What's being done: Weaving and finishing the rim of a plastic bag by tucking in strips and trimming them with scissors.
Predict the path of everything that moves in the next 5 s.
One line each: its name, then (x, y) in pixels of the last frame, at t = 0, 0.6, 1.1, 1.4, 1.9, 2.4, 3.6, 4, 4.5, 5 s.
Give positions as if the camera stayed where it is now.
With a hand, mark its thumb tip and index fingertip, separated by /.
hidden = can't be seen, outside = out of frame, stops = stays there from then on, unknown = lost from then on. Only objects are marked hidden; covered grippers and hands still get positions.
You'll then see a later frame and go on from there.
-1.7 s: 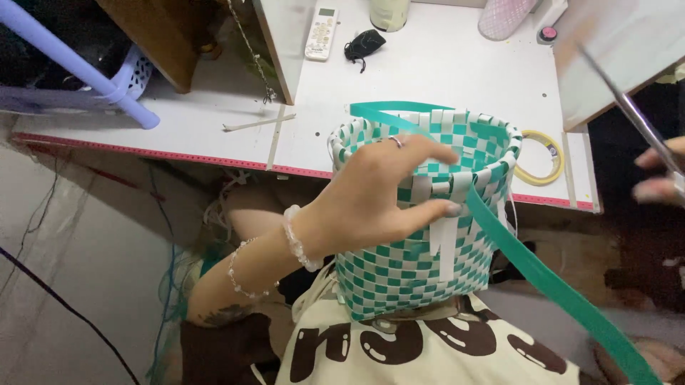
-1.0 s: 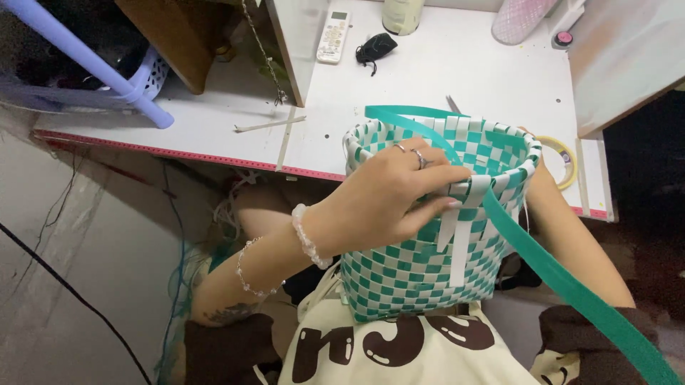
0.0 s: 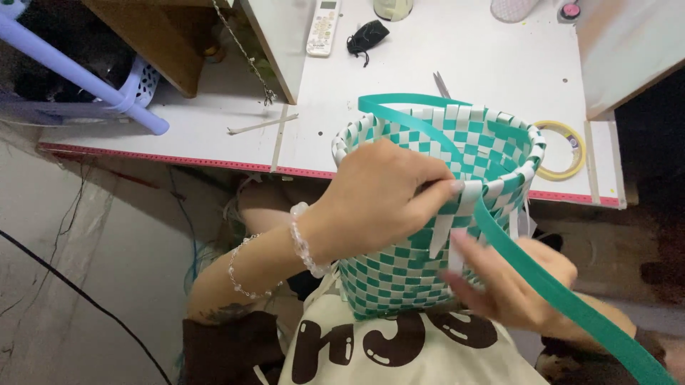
teal and white woven bag: (437, 214) (428, 221) (410, 224) (415, 226) (444, 212) (459, 204) (455, 203) (463, 206) (461, 201) (450, 205)
long teal plastic strip: (562, 299) (566, 278) (575, 269) (638, 239) (580, 244) (580, 241) (593, 255) (603, 327) (592, 301) (590, 269)
left hand: (456, 181)/(415, 212) (447, 189)/(419, 217) (464, 182)/(429, 205) (466, 192)/(424, 216) (466, 195)/(466, 202) (468, 204)/(474, 206) (459, 238)/(477, 238) (464, 294)/(475, 285) (462, 278)/(471, 269) (460, 243)/(462, 241)
right hand: (448, 276)/(457, 237) (449, 233)/(450, 213) (600, 352)/(639, 350) outside (544, 269)/(564, 284) (532, 263)/(560, 278) (532, 299)/(590, 322) (540, 349)/(569, 350) (534, 346)/(568, 360) (508, 278)/(534, 291)

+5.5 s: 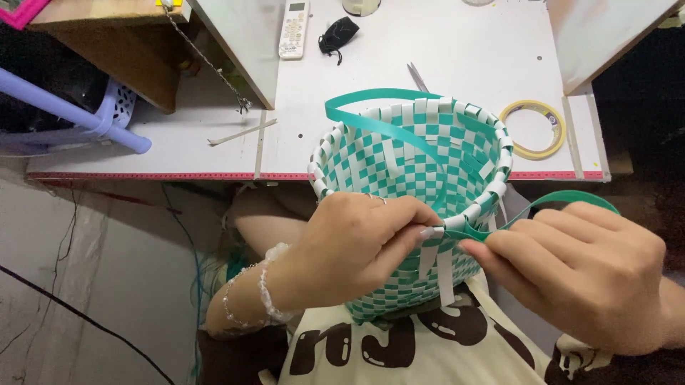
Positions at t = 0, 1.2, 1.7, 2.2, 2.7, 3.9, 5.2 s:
long teal plastic strip: (562, 197) (518, 206) (504, 215) (486, 243) (500, 303) (550, 296) (285, 253)
left hand: (424, 230)/(434, 228) (421, 227)/(412, 203) (405, 220)/(390, 213) (349, 204)/(340, 211) (318, 207)/(307, 214) (386, 226)/(370, 237) (139, 310)/(177, 305)
right hand: (460, 247)/(512, 257) (459, 218)/(456, 197) (502, 240)/(452, 173) (446, 260)/(425, 209) (442, 243)/(436, 216) (447, 216)/(464, 218) (441, 202)/(443, 186)

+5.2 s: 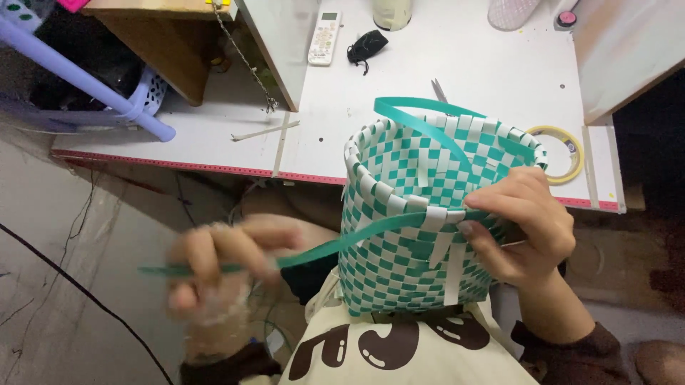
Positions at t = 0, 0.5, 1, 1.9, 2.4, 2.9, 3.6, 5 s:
long teal plastic strip: (316, 252) (342, 227) (397, 219) (413, 230) (405, 217) (419, 224) (415, 216) (423, 218)
left hand: (180, 291)/(209, 291) (242, 372)/(285, 328) (403, 231)/(375, 212) (428, 242)/(415, 214) (414, 228)/(408, 206) (421, 230)/(417, 212) (416, 235)/(417, 222) (423, 222)/(416, 202)
right hand: (467, 218)/(470, 202) (455, 222)/(453, 208) (451, 220)/(452, 216) (452, 224)/(447, 219) (454, 220)/(453, 212) (461, 225)/(460, 225) (460, 226)/(453, 225) (465, 227)/(459, 218)

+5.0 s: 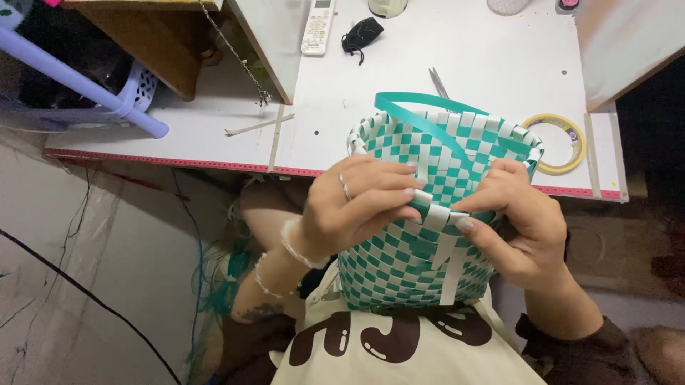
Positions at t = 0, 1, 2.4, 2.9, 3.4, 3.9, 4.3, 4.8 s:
long teal plastic strip: (417, 212) (420, 224) (418, 217) (394, 216) (450, 198) (468, 193) (463, 199) (461, 195)
left hand: (418, 216)/(411, 195) (409, 212)/(403, 208) (402, 221)/(415, 208) (420, 216)/(423, 207) (418, 206)/(418, 192) (417, 213)/(414, 189) (409, 203)/(413, 188) (388, 194)/(410, 199)
right hand: (461, 220)/(455, 211) (464, 227)/(454, 227) (470, 205)/(454, 204) (473, 211)/(454, 205) (441, 215)/(466, 212) (492, 187)/(511, 200) (469, 205)/(486, 209) (457, 202)/(474, 218)

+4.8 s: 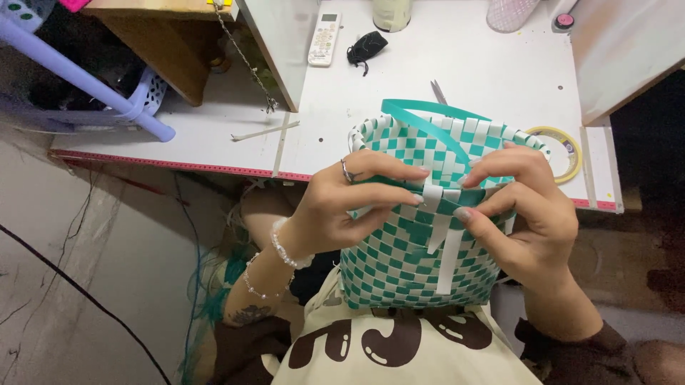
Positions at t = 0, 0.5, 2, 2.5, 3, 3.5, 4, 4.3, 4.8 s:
teal and white woven bag: (436, 209) (432, 209) (461, 211) (449, 211) (441, 217) (435, 225) (443, 214) stops
long teal plastic strip: (466, 198) (456, 195) hidden (543, 240) (419, 165) (307, 184) (518, 209) (516, 222) (518, 237)
left hand: (396, 196)/(417, 200) (381, 194)/(400, 200) (439, 215)/(472, 220) (439, 177)/(451, 166) (433, 178)/(447, 149) (407, 158)/(381, 166) (434, 214)/(431, 178) (438, 222)/(434, 188) (434, 221)/(445, 187)
right hand: (461, 204)/(477, 221) (446, 199)/(464, 216) unknown

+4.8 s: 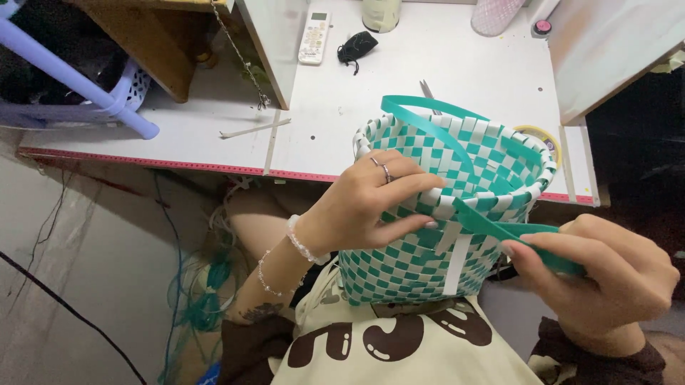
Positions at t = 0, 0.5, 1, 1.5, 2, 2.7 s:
long teal plastic strip: (514, 232) (501, 243) (488, 243) (484, 242) (491, 247) (489, 250)
left hand: (432, 218)/(444, 185) (416, 209)/(439, 191) (422, 205)/(437, 188) (422, 207)/(435, 193) (423, 211)/(430, 201) (423, 211)/(433, 199)
right hand: (505, 240)/(530, 236) (487, 252)/(510, 260) (456, 271)/(472, 280) (459, 260)/(473, 277) (458, 270)/(478, 283) (456, 282)/(483, 293)

